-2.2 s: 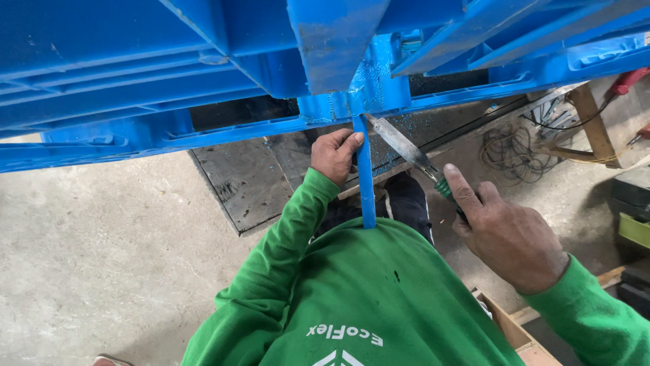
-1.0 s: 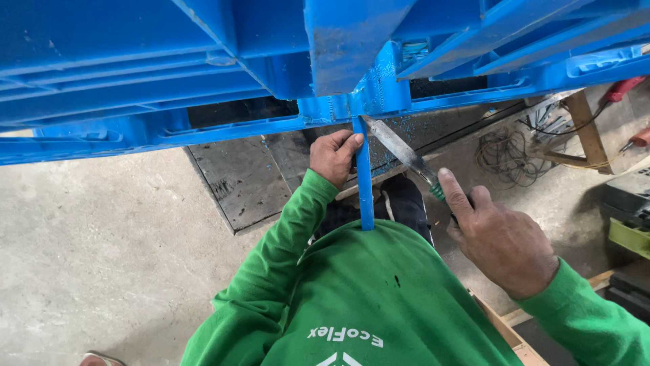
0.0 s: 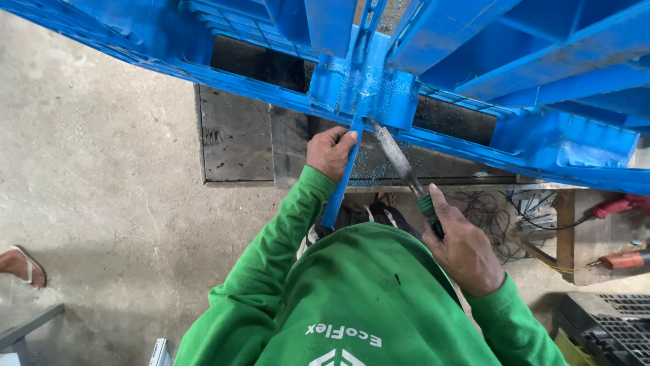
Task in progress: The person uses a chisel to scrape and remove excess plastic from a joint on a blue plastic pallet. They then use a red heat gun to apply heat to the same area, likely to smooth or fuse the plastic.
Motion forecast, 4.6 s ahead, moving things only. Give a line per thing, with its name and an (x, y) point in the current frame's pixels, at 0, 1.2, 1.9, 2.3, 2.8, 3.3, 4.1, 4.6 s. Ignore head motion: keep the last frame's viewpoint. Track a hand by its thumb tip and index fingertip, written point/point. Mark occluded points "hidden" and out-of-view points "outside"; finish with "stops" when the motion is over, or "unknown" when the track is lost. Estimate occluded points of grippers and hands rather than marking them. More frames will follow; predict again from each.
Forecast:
blue plastic strip: (343, 173) (344, 174) (345, 167) (345, 166) (344, 167) (343, 163) (352, 134) (353, 135)

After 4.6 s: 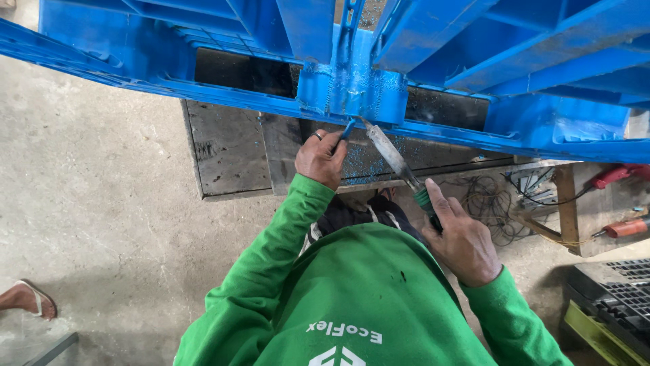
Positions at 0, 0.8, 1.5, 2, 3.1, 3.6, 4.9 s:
green-handled chisel-like tool: (409, 178) (432, 197) (601, 271) outside outside outside outside
blue plastic strip: (344, 134) (345, 180) (528, 203) (595, 192) outside outside outside
left hand: (344, 142)/(343, 135) (350, 169)/(347, 161) (555, 196)/(545, 194) (621, 177)/(612, 171) outside outside outside
right hand: (425, 224)/(432, 178) (434, 243)/(439, 215) (580, 287)/(587, 276) outside outside outside outside

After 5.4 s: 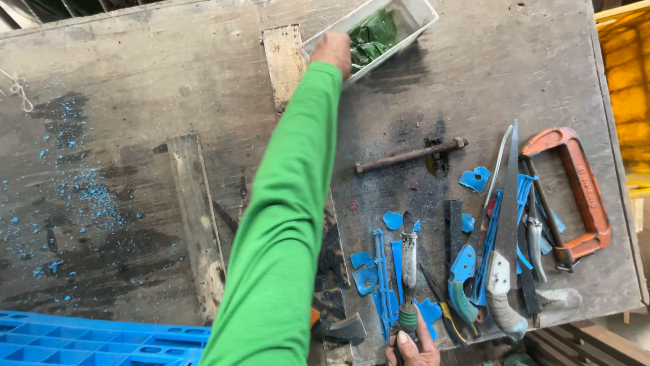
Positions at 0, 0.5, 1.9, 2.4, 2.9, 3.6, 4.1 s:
green-handled chisel-like tool: (408, 290) (412, 295) outside outside outside outside outside
small crumpled gray rag: hidden (331, 41) outside outside outside outside outside
left hand: (337, 53)/(340, 50) (319, 16)/(333, 17) outside outside outside outside outside
right hand: (398, 335)/(410, 307) (400, 332)/(412, 304) outside outside outside outside outside

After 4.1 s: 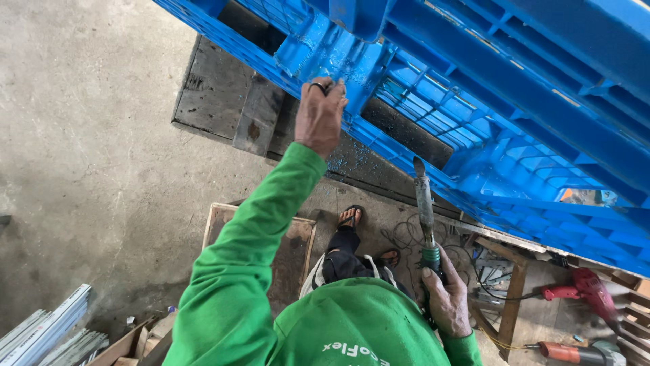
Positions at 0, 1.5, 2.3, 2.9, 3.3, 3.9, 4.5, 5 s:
green-handled chisel-like tool: (428, 235) (544, 308) (556, 286) (553, 289) (553, 286) (554, 247) (564, 239) (554, 246)
small crumpled gray rag: (333, 87) (506, 248) hidden hidden hidden (504, 228) (472, 259) (491, 250)
pruning saw with orange and black handle: (575, 250) (575, 250) (488, 173) (571, 164) (592, 133) (578, 160) stops
left hand: (341, 100)/(342, 85) (520, 245)/(516, 261) (491, 181)/(485, 186) (576, 173)/(569, 177) (587, 130)/(575, 134) (512, 236)/(506, 215) (481, 267)/(474, 249) (499, 258)/(491, 242)
right hand: (427, 273)/(434, 247) (530, 333)/(541, 318) (544, 306)/(550, 290) (546, 312)/(550, 296) (542, 312)/(547, 294) (547, 273)/(567, 255) (567, 264)/(584, 242) (559, 276)/(573, 251)

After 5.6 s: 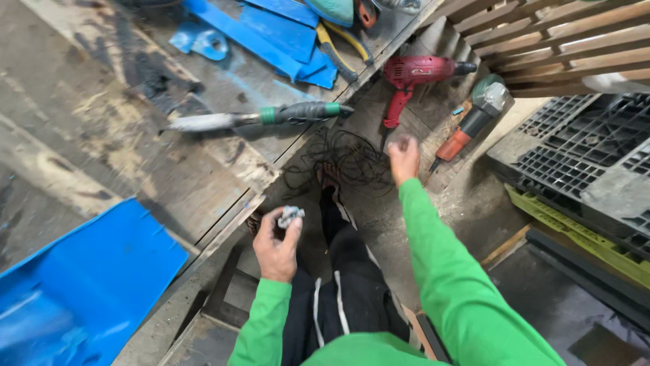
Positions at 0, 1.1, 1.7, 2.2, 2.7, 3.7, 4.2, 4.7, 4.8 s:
small crumpled gray rag: (290, 216) (292, 293) outside outside outside outside outside stops
red heat gun: (416, 74) (435, 222) outside outside outside outside outside outside outside
large blue plastic pallet: (81, 295) (81, 295) (81, 295) (81, 295) (81, 295) (81, 295) outside outside outside
left hand: (298, 219)/(289, 208) (301, 303)/(289, 284) outside outside outside outside unknown
right hand: (390, 138)/(400, 129) (410, 234)/(430, 221) outside outside outside outside outside outside outside

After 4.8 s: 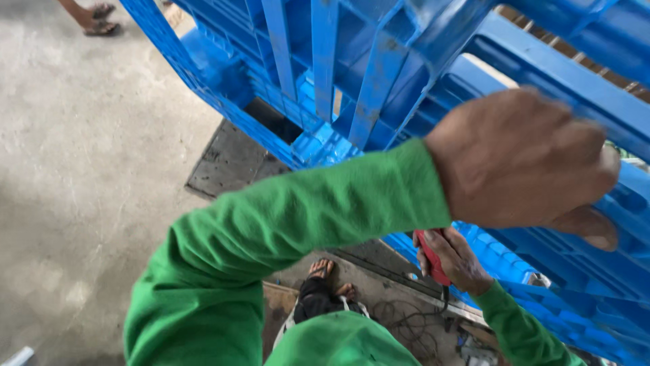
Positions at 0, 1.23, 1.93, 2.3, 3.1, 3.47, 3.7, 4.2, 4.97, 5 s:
red heat gun: (431, 254) (422, 259) (400, 235) (385, 217) (390, 228) (386, 223) (383, 219) stops
large blue plastic pallet: (437, 127) (378, 144) (366, 144) (358, 150) (351, 142) (342, 137) (341, 136) (338, 132) (348, 144) (348, 144)
left hand: (588, 247)/(556, 174) (576, 189)/(556, 176) (314, 77)/(275, 12) (316, 91)/(288, 29) (289, 77)/(275, 51) (284, 74)/(272, 51) (283, 72)/(273, 52) (273, 71)/(269, 55) (317, 158)/(313, 148) (319, 159)/(313, 150)
right hand: (429, 233)/(417, 240) (414, 270)/(404, 260) (375, 274)/(382, 256) (352, 262)/(362, 244) (377, 265)/(355, 261) (364, 258)/(356, 253) (362, 253)/(354, 251) (365, 254)/(353, 246) (362, 255)/(353, 240) (362, 254)/(353, 240)

